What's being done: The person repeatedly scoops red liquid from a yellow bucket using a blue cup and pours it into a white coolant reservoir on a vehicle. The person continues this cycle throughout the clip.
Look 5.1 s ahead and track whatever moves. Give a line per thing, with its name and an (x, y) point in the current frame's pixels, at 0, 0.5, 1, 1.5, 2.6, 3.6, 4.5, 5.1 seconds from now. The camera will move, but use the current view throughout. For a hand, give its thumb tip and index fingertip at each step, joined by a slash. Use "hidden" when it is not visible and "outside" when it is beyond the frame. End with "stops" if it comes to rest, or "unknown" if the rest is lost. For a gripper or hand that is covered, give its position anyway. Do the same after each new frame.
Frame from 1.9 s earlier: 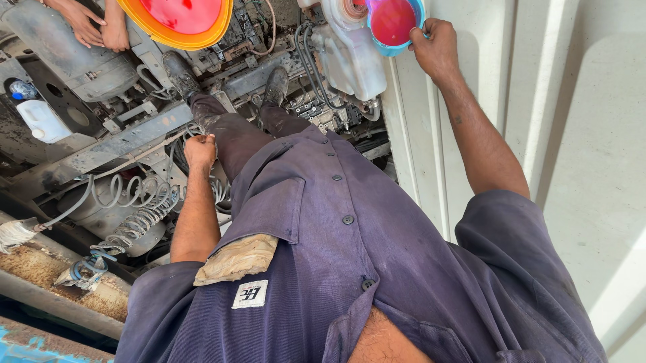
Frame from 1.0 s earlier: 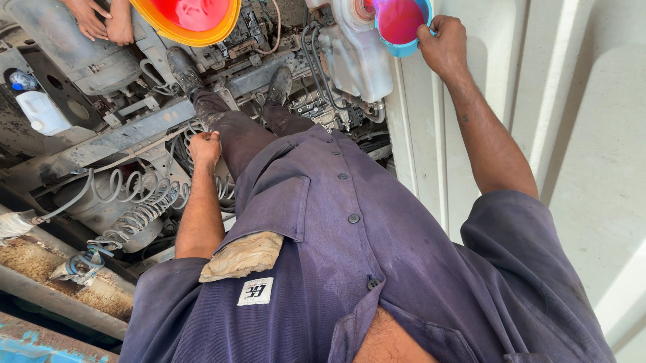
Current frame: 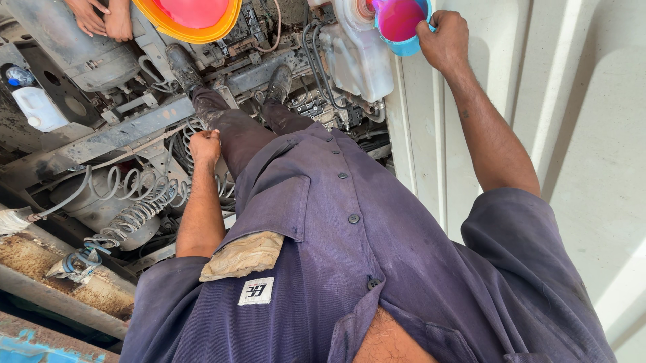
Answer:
blue plastic cup: (403, 22) (401, 18) (399, 14) (398, 11) (392, 9) (387, 9) outside outside
left hand: (218, 128)/(212, 131) (215, 128)/(210, 131) (214, 126)/(209, 129) (213, 123)/(208, 126) (211, 125)/(206, 128) (207, 124)/(203, 128) (204, 119)/(199, 123) (215, 110)/(193, 116)
right hand: (424, 24)/(430, 39) (422, 17)/(427, 33) (419, 11)/(427, 27) (413, 2)/(423, 19) outside outside outside outside

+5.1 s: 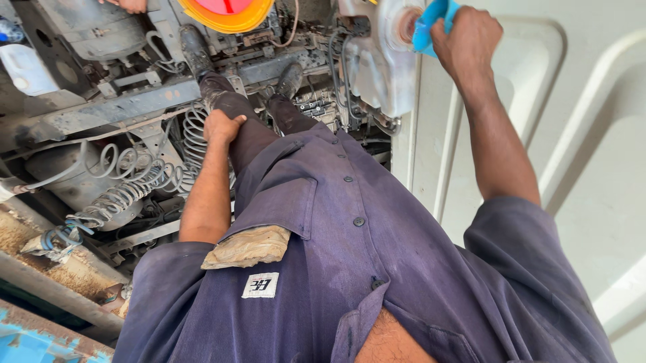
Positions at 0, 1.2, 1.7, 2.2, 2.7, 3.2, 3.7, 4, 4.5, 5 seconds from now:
blue plastic cup: (432, 26) hidden outside outside outside outside (391, 58) (441, 84) (452, 81) (451, 77)
left hand: (247, 116)/(223, 118) (189, 120)/(167, 119) (191, 124)/(170, 122) (196, 121)/(168, 112) (198, 111)/(172, 109) (166, 113)/(152, 124) (201, 119)/(191, 129) (224, 125)/(216, 133) (239, 138)/(231, 146) (239, 141)/(232, 148)

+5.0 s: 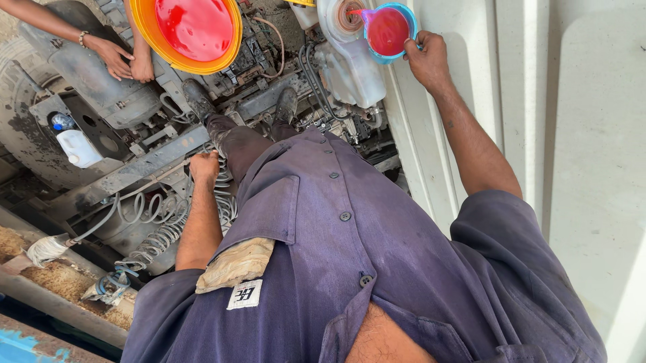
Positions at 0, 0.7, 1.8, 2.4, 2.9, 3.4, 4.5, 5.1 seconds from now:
blue plastic cup: (390, 33) (390, 33) (390, 29) (389, 27) (390, 26) (391, 25) stops
right hand: (408, 39)/(411, 54) (409, 38)/(407, 50) (410, 30)/(413, 44) (411, 28)/(412, 41) (411, 25)/(414, 39) (411, 20)/(417, 36) (410, 16)/(420, 32) (407, 11)/(418, 26)

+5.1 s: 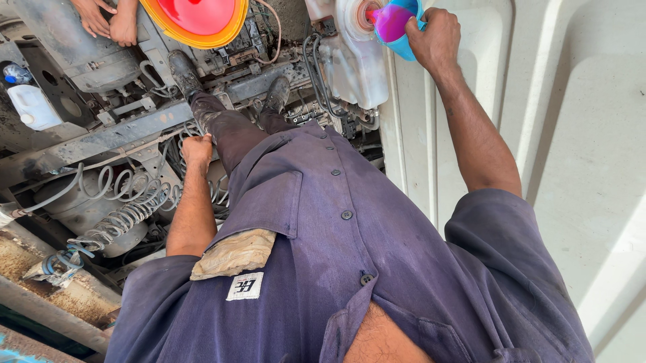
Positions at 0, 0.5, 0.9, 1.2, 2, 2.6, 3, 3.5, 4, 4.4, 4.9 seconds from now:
blue plastic cup: (400, 26) (399, 25) (397, 25) (394, 23) (391, 19) (398, 20) (296, 10) outside outside outside outside
left hand: (210, 132)/(206, 138) (210, 132)/(206, 138) (210, 132)/(206, 137) (212, 131)/(208, 136) (218, 131)/(213, 136) (233, 130)/(213, 137) (239, 130)/(213, 133) (215, 143)/(182, 148) (203, 145)/(171, 151) (200, 144)/(170, 151) (201, 132)/(170, 134)
right hand: (414, 19)/(423, 36) (412, 15)/(421, 31) (410, 15)/(420, 30) (407, 12)/(415, 14) (393, 11)/(409, 18) (402, 17)/(419, 18) (311, 9)/(325, 16) outside (195, 0)/outside outside/(195, 2) outside/(206, 8)

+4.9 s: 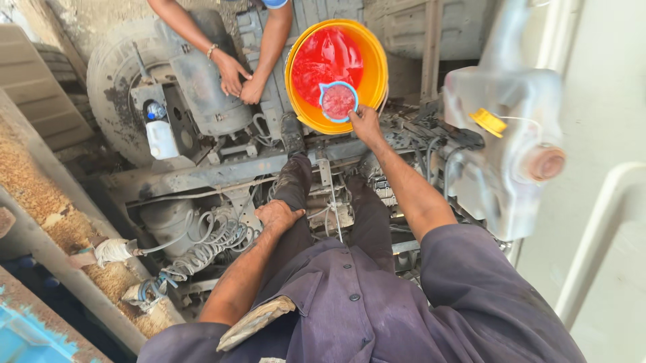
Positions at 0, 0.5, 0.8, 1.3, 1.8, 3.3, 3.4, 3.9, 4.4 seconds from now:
blue plastic cup: (338, 102) (362, 112) (381, 110) (378, 116) (372, 126) (506, 192) (510, 190) (510, 177) (510, 177)
left hand: (305, 211)/(276, 205) (288, 212)/(266, 217) (261, 225)/(246, 230) (261, 227)/(256, 235) (249, 214)/(247, 223) (245, 200)/(241, 204) (244, 200)/(239, 204) (244, 206)/(242, 212) (244, 211)/(243, 216)
right hand: (344, 102)/(343, 108) (369, 119)/(369, 126) (395, 122)/(386, 126) (395, 130)/(386, 135) (389, 140)/(380, 146) (523, 207)/(511, 211) (525, 204)/(515, 211) (528, 191)/(521, 199) (532, 188)/(526, 198)

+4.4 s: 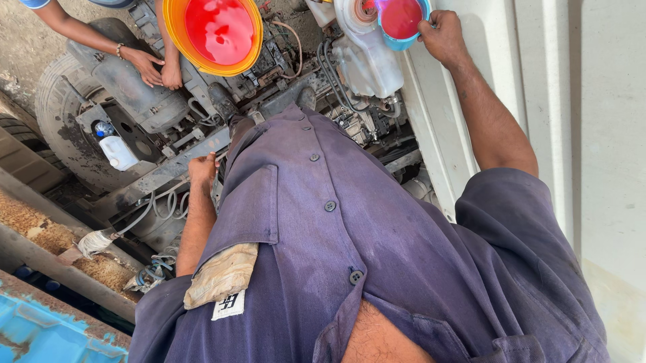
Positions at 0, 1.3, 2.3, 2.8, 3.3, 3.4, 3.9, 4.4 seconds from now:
left hand: (213, 150)/(216, 158) (220, 149)/(224, 160) (221, 150)/(224, 159) (222, 150)/(225, 159) (222, 150)/(226, 161) (222, 149)/(225, 158) stops
right hand: (422, 21)/(422, 33) (428, 14)/(431, 25) (427, 8)/(429, 18) (428, 10)/(432, 18) (427, 6)/(432, 12) (426, 6)/(431, 10) (420, 3)/outside (420, 1)/outside

